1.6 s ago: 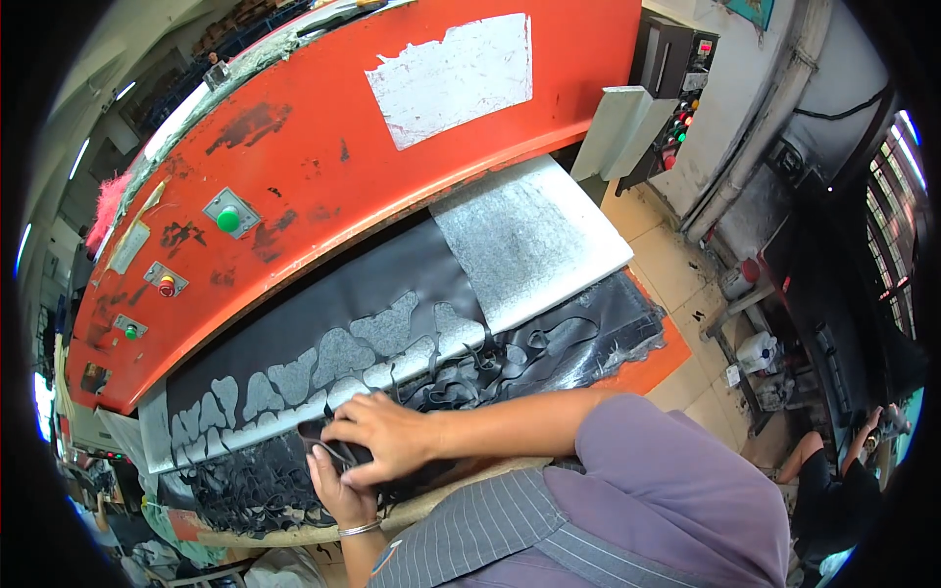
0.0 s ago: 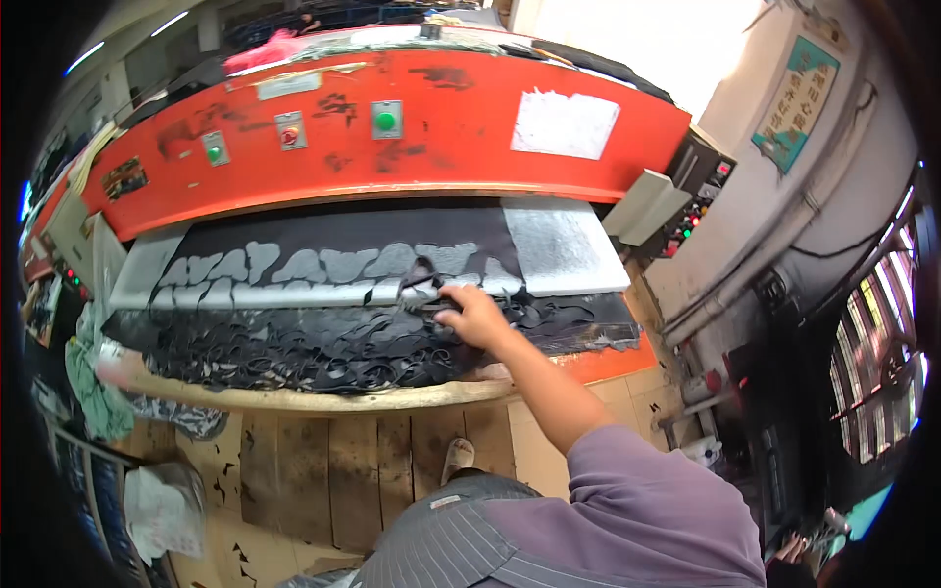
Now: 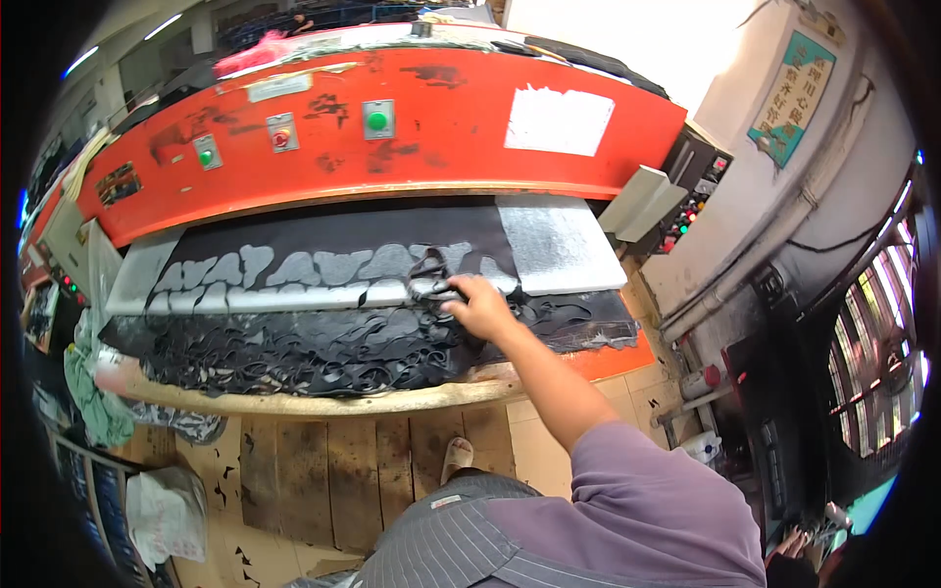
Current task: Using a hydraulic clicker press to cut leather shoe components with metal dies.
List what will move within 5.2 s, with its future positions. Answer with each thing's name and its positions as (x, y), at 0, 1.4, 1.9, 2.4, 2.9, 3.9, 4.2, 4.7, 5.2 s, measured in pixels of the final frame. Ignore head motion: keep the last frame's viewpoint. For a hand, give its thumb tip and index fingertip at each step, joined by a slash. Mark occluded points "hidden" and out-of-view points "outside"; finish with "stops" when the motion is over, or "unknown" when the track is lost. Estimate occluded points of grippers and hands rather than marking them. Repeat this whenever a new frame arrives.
large bell-shaped metal cutting die: (432, 282) (472, 273) (447, 330) stops
small narrow metal cutting die: (422, 28) (422, 28) (422, 28) (423, 3) (516, 204) (480, 242) (478, 249) stops
left hand: (259, 435)/(245, 426) (426, 315)/(417, 301) (454, 360)/(442, 333) (440, 364)/(430, 338) (418, 293)/(414, 285) (463, 276)/(453, 246) (465, 278)/(449, 241) (471, 269)/(461, 243) (468, 269)/(457, 240)
right hand: (443, 311)/(448, 287) (500, 294)/(492, 265) (462, 58)/(468, 44) (423, 10)/(433, 0) (508, 202)/(515, 191) (473, 245)/(496, 229) (492, 249)/(476, 238) (492, 253)/(485, 229) (491, 253)/(487, 224)

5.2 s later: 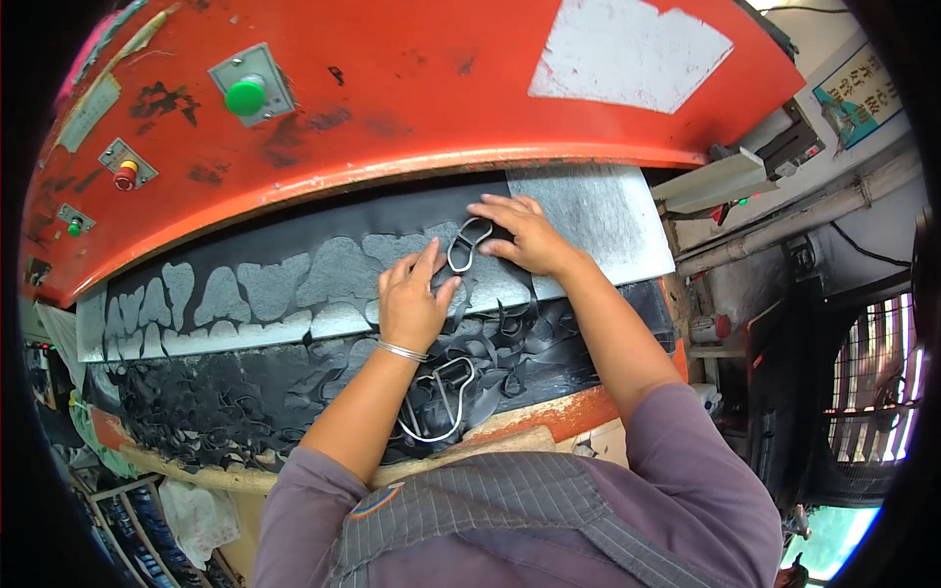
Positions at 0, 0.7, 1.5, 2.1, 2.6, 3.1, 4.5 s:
small narrow metal cutting die: (469, 244) (464, 244) (456, 245) (512, 206) (512, 229) (516, 227) hidden
left hand: (453, 283)/(434, 242) (77, 307)/(58, 306) (347, 452)/(338, 457) (346, 445)/(335, 453) (347, 450)/(337, 458) (356, 450)/(346, 453) (331, 454)/(326, 450)
right hand: (487, 251)/(479, 204) (222, 250)/(219, 194) (475, 442)/(480, 419) (507, 226)/(525, 193) (510, 259)/(530, 221) (512, 256)/(526, 238) (396, 310)/(418, 285)

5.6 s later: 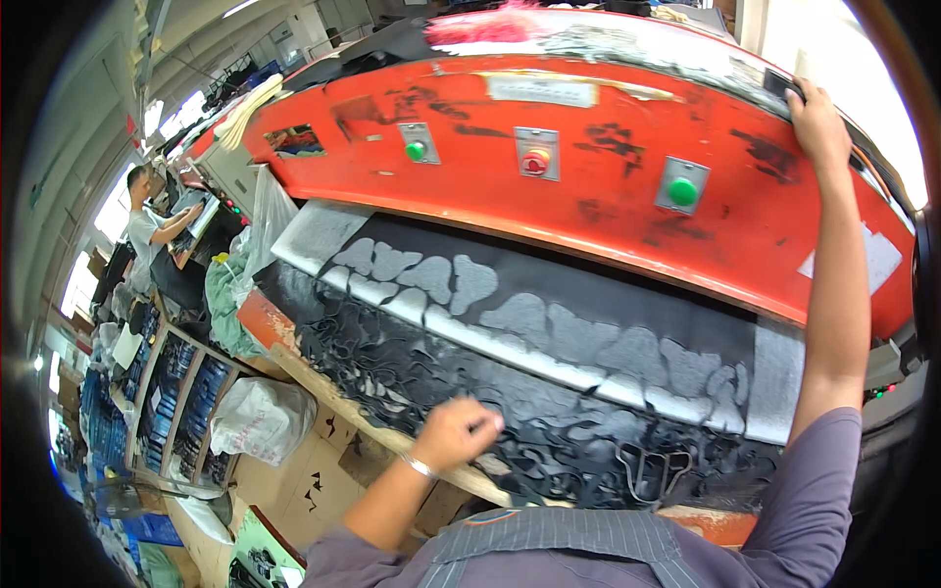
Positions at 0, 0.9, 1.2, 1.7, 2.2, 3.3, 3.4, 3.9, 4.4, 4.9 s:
large bell-shaped metal cutting die: (653, 472) (653, 472) (653, 472) (653, 472) (644, 440) (350, 243) (353, 246) (360, 237) (353, 233) (336, 229)
small narrow metal cutting die: (781, 87) hidden hidden hidden hidden hidden hidden hidden hidden (440, 56)
black leather sheet: (544, 301) (546, 297) (541, 294) (569, 306) (534, 300) stops
left hand: (494, 424)/(491, 419) (376, 200)/(362, 201) (367, 207)/(350, 218) (358, 222)/(340, 231) (396, 297)/(392, 264) (355, 258)/(354, 232) (354, 258)/(352, 231) (349, 259)/(352, 238) (345, 258)/(347, 236) (390, 230)/(398, 227)
right hand: (793, 96)/(801, 82) (732, 339)/(757, 363) (740, 336)/(752, 348) (740, 361)/(748, 379) (629, 463)/(652, 453) (386, 252)/(365, 248) (386, 249)/(369, 250) (387, 273)/(401, 241) (381, 268)/(392, 238) (588, 210)/(628, 207)

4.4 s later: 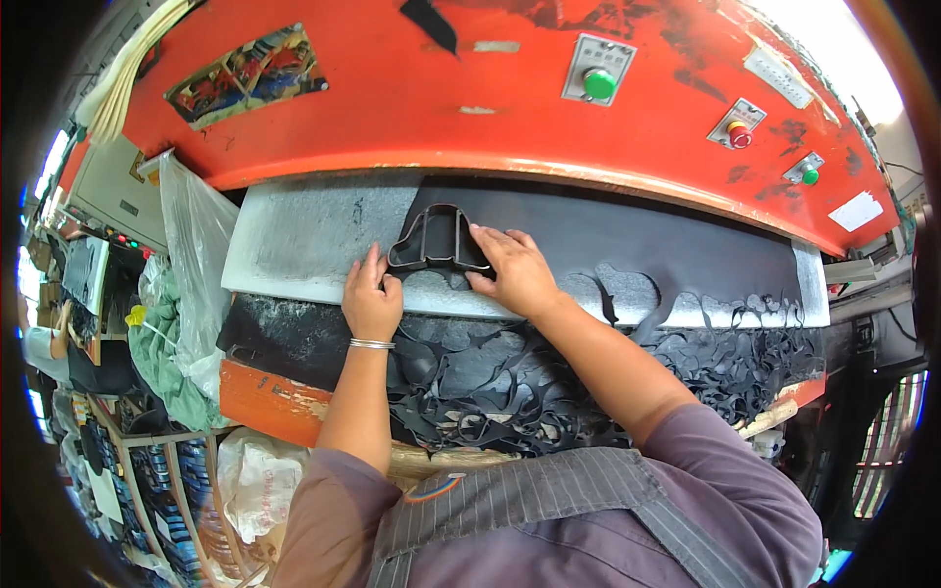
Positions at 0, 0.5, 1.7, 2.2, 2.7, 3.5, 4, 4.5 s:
large bell-shaped metal cutting die: (440, 243) (419, 248) (455, 265) (496, 254) (540, 266) (544, 268) hidden hidden
left hand: (385, 276)/(373, 240) (539, 227)/(537, 217) (494, 437)/(475, 437) (441, 357)/(424, 324) (497, 290)/(472, 245) (492, 289)/(468, 245) (721, 238)/(686, 249) (558, 481)/(542, 483)
right hand: (473, 277)/(477, 227) (765, 191)/(783, 186) (443, 266)/(426, 255) (479, 219)/(473, 215) (565, 278)/(582, 243) (562, 305)/(579, 261) (856, 239)/(865, 244) (855, 474)/(862, 459)

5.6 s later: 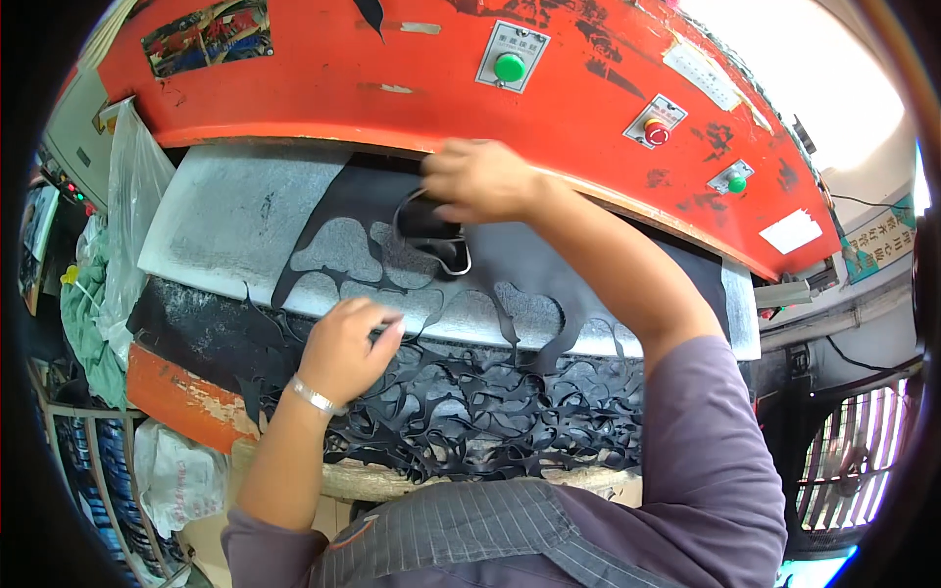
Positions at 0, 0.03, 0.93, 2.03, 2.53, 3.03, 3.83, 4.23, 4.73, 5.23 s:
large bell-shaped metal cutting die: (432, 231) (445, 223) (504, 259) (501, 258) hidden hidden (477, 225) (620, 238) (547, 227) (546, 239)
left hand: (404, 335)/(399, 323) (411, 321)/(407, 304) (477, 297)/(467, 259) (462, 276)/(447, 240) (526, 267)/(486, 281) (444, 482)/(438, 479) (433, 311)/(431, 269) (436, 314)/(433, 277) (539, 312)/(533, 296) (538, 318)/(534, 307)
right hand: (442, 225)/(436, 206) (465, 213)/(466, 191) (536, 299)/(550, 256) (631, 266)/(656, 239) (722, 267)/(743, 257) (477, 506)/(476, 482) (495, 246)/(475, 207) (607, 237)/(619, 213) (540, 269)/(553, 219) (545, 294)/(558, 240)

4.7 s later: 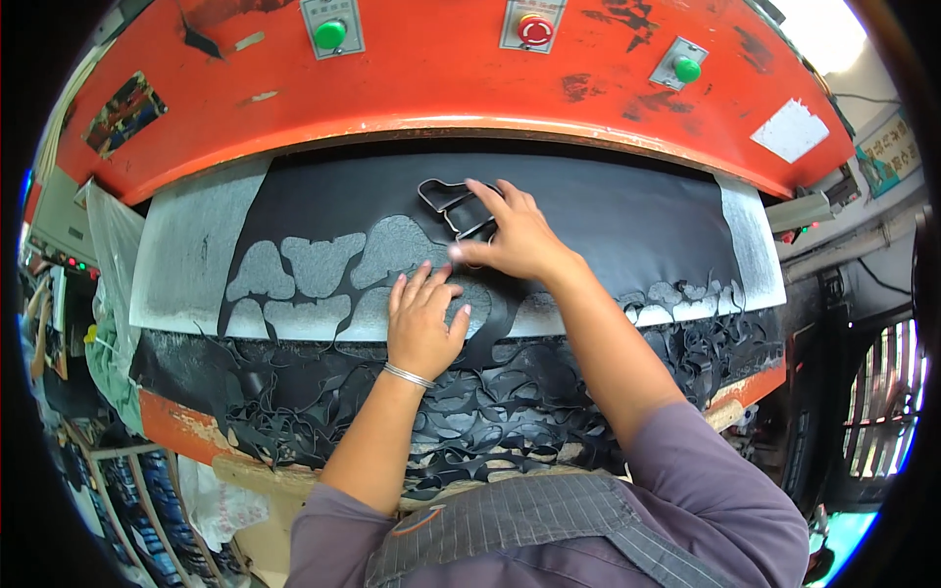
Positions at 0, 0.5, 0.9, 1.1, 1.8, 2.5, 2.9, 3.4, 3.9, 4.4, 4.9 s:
large bell-shaped metal cutting die: (462, 210) (465, 224) (467, 232) (467, 232) (463, 234) (460, 235) (452, 230) (567, 225) (578, 236) (540, 274) (554, 259)
left hand: (464, 309)/(457, 292) (464, 316)/(458, 304) (434, 286)/(427, 275) (363, 192)/(362, 197) (475, 482)/(472, 476) (512, 345)/(506, 331) (504, 325)/(502, 302) stops
right hand: (460, 260)/(476, 195) (476, 284)/(481, 221) (483, 275)/(510, 193) (680, 144)/(721, 124) (487, 495)/(484, 472) (438, 211)/(419, 202) (426, 226)/(406, 190) (553, 193)/(562, 170) (581, 205)/(586, 183) (549, 293)/(525, 270) (580, 296)/(590, 249)

